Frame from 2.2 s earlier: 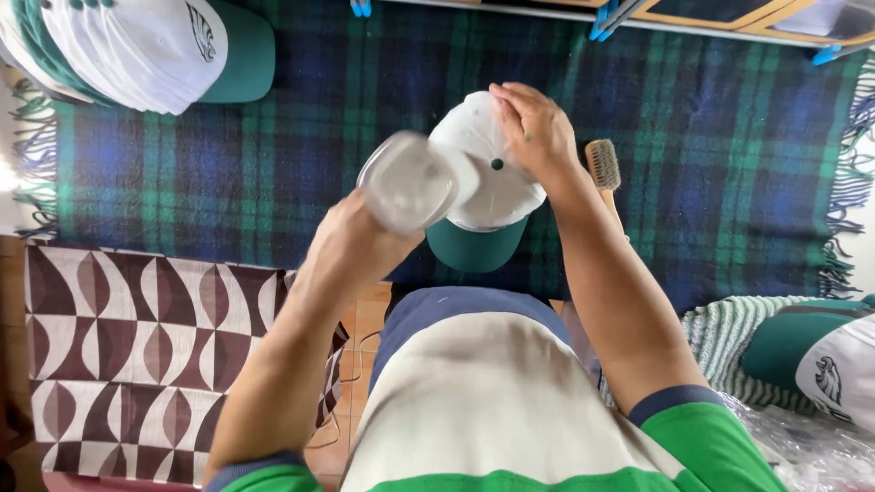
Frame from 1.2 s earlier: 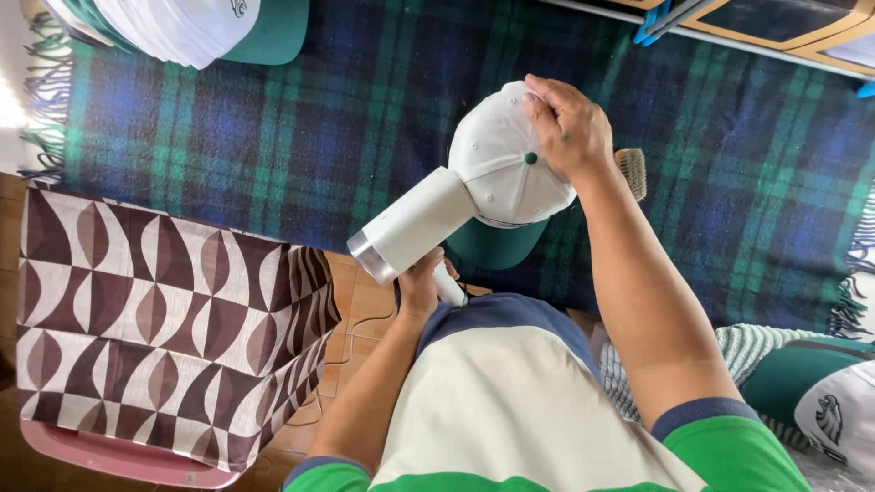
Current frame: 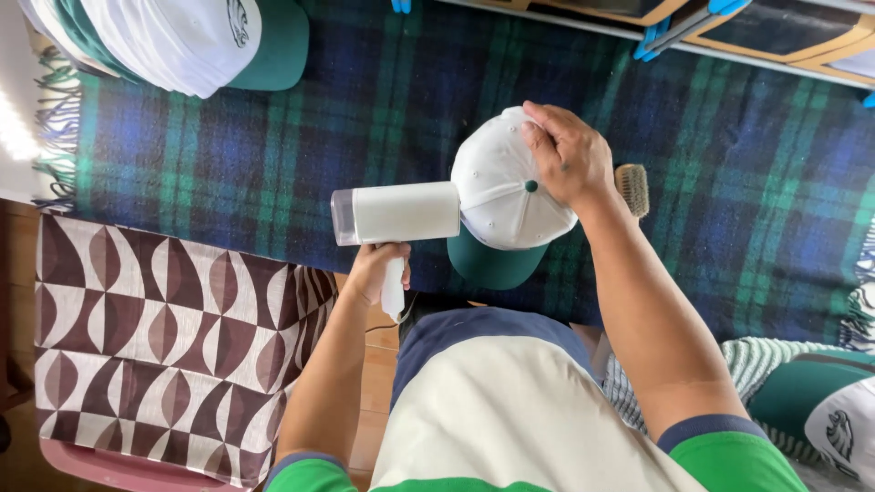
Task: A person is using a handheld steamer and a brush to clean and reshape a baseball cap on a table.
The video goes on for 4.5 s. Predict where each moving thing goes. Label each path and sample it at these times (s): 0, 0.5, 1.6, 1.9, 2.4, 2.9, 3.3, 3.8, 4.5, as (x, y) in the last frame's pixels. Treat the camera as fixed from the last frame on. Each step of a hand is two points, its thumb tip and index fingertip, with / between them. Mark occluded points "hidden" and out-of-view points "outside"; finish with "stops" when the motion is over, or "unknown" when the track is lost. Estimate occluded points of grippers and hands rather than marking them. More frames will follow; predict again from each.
white handheld steamer: (398, 216) (405, 236) (404, 202) (539, 97) (394, 209) (636, 234) (557, 249) (543, 257) (581, 289)
left hand: (410, 239)/(406, 248) (427, 254)/(423, 280) (421, 232)/(415, 252) (507, 161)/(466, 137) (418, 244)/(386, 233) (532, 234)/(539, 223) (544, 111)/(542, 112) (527, 104)/(528, 102) (496, 100)/(497, 127)
right hand: (525, 121)/(526, 104) (530, 120)/(526, 104) (553, 118)/(546, 110) (570, 126)/(562, 142) (548, 200)/(548, 197) (592, 316)/(630, 260) (584, 298)/(599, 263) (559, 304)/(585, 260) (586, 289)/(569, 282)

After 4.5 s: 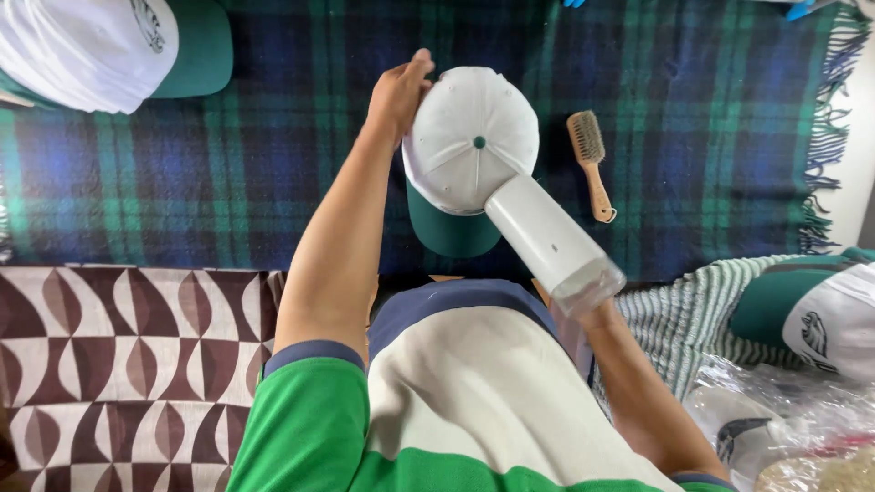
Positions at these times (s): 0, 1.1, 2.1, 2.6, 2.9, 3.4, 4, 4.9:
white handheld steamer: (551, 243) (537, 245) (613, 140) (547, 253) (444, 254) (373, 220) (547, 239) (375, 223)
left hand: (429, 63)/(437, 93) (409, 197)/(419, 211) (410, 201)/(421, 214) (407, 202)/(416, 211) (402, 204)/(412, 213) (385, 211)/(416, 213) (408, 211)/(414, 205) (411, 218)/(419, 217)
right hand: (555, 242)/(539, 239) (572, 208)/(564, 226) (595, 173)/(600, 182) (545, 268)/(563, 282) (474, 288)/(485, 253) (408, 258)/(424, 230) (566, 253)/(571, 237) (401, 257)/(427, 231)

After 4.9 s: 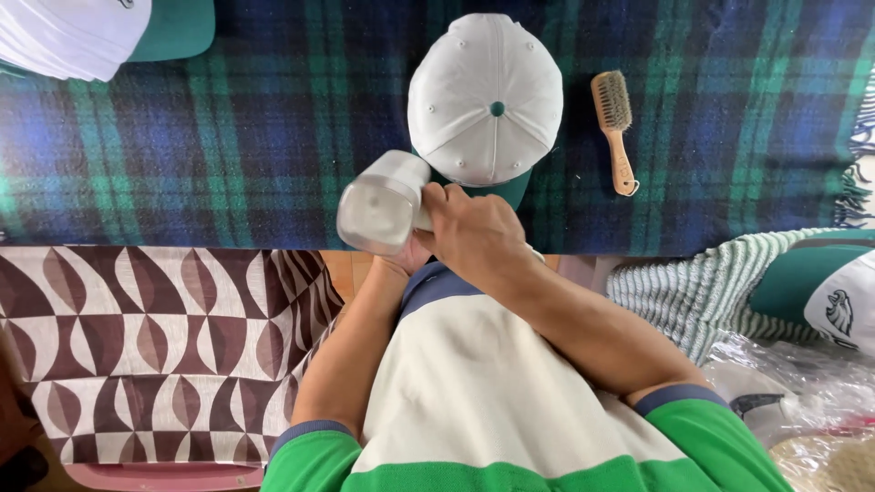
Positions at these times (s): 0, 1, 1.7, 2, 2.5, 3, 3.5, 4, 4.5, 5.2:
white handheld steamer: (384, 204) (503, 240) (579, 190) (638, 84) (632, 5) (597, 27) (599, 46) (603, 46) (642, 1) (600, 48)
left hand: (420, 191)/(429, 190) (414, 185)/(423, 185) (477, 41)/(491, 18) (490, 10)/(498, 5) (488, 12)/(492, 13) (471, 13)/(483, 21) stops
right hand: (412, 239)/(440, 211) (545, 270)/(538, 233) (561, 224)/(602, 169) (618, 155)/(628, 148) (597, 86)/(642, 84) (584, 112)/(645, 96) (591, 126)/(641, 124) (585, 122)/(650, 123) (648, 46)/(651, 63) (579, 117)/(644, 117)

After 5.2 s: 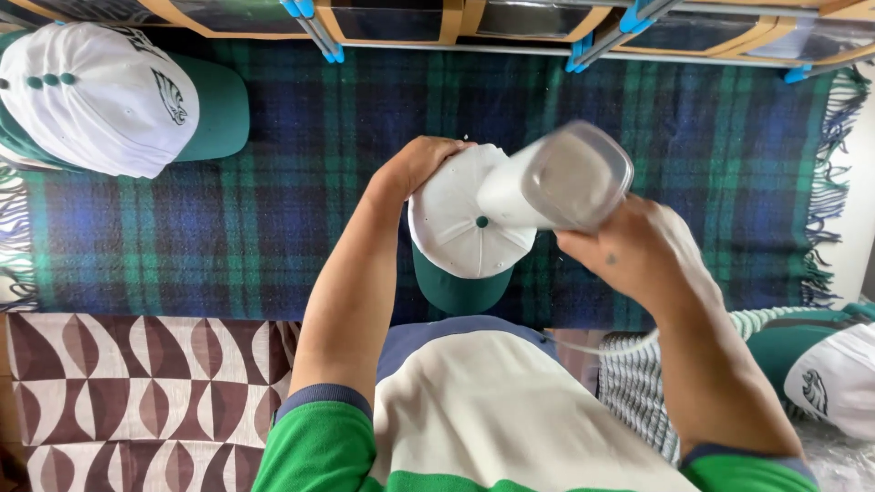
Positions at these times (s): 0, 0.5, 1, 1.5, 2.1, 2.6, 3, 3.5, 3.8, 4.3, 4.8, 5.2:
white handheld steamer: (559, 180) (580, 147) (578, 223) (581, 252) (593, 204) (632, 154) (345, 103) (518, 128) (487, 143) (523, 162) (482, 152) (496, 169)
left hand: (461, 137)/(467, 138) (459, 138)/(461, 138) (462, 148)/(468, 143) (464, 147)/(468, 143) (460, 147)/(463, 140) (518, 269)/(512, 207) (352, 181)/(337, 123) (478, 192)/(459, 136) (443, 193)/(441, 153) (467, 207)/(456, 169) (452, 209)/(418, 151) (446, 213)/(434, 152)
right hand: (545, 232)/(598, 234) (590, 176)/(590, 186) (578, 256)/(612, 260) (581, 266)/(607, 286) (582, 235)/(575, 240) (551, 233)/(560, 209) (459, 231)/(484, 172) (472, 231)/(528, 177) (473, 235)/(530, 177) stops

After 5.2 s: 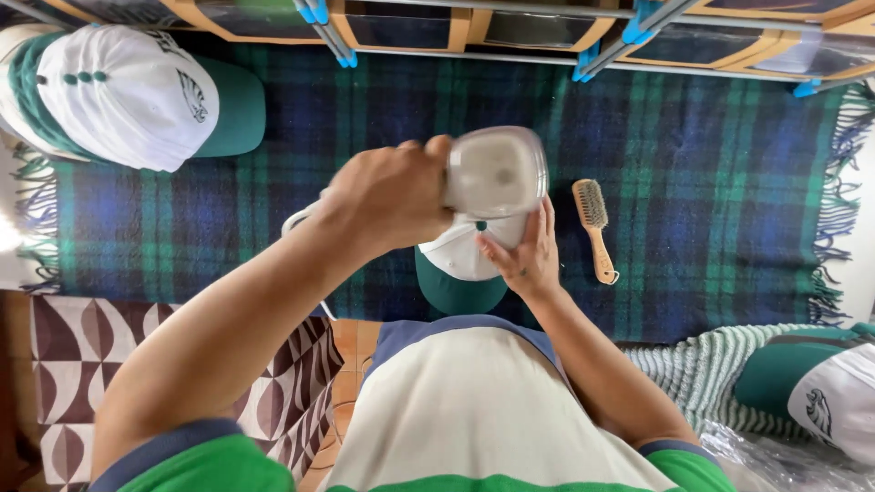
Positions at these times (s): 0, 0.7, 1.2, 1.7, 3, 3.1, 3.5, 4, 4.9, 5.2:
white handheld steamer: (494, 176) (377, 142) (360, 159) (439, 177) (564, 164) (521, 153) (482, 89) (391, 173) (384, 240) (391, 204)
left hand: (445, 216)/(435, 158) (362, 173)/(362, 175) (359, 198)/(351, 185) (416, 227)/(389, 183) (492, 195)/(489, 172) (469, 201)/(460, 170) (453, 126)/(440, 118) (388, 220)/(372, 203) (388, 269)/(365, 248) (394, 242)/(376, 233)
right hand: (474, 245)/(533, 190) (472, 239)/(525, 179) (473, 237)/(526, 174) (515, 210)/(523, 175) (546, 211)/(531, 200) (542, 214)/(531, 200) (538, 201)/(526, 183) (506, 173)/(494, 153) (495, 161)/(486, 154) (497, 161)/(489, 151)

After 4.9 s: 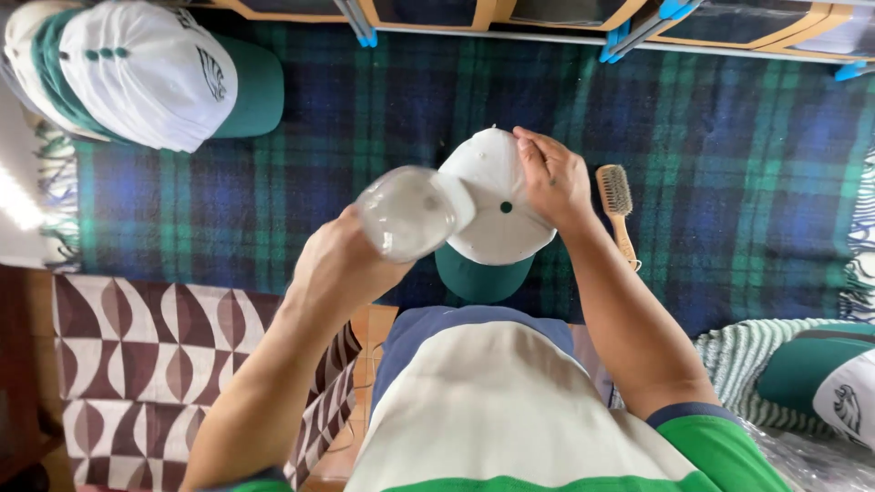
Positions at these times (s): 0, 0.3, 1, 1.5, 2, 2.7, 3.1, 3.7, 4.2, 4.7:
white handheld steamer: (414, 213) (421, 177) (385, 205) (377, 201) (501, 147) (425, 176) (479, 174) (398, 130) (383, 147) (404, 150)
left hand: (419, 242)/(394, 221) (423, 217)/(403, 207) (390, 230)/(389, 226) (385, 226)/(381, 227) (465, 194)/(438, 163) (419, 217)/(387, 186) (443, 223)/(419, 184) (388, 173)/(388, 159) (376, 183)/(374, 181) (397, 194)/(382, 177)
right hand: (529, 138)/(519, 130) (532, 137)/(523, 128) (534, 138)/(526, 127) (531, 139)/(523, 131) (536, 158)/(526, 152) (557, 131)/(532, 136) (556, 148)/(541, 141) (532, 146)/(527, 131) (532, 145)/(524, 131) (548, 139)/(530, 136)

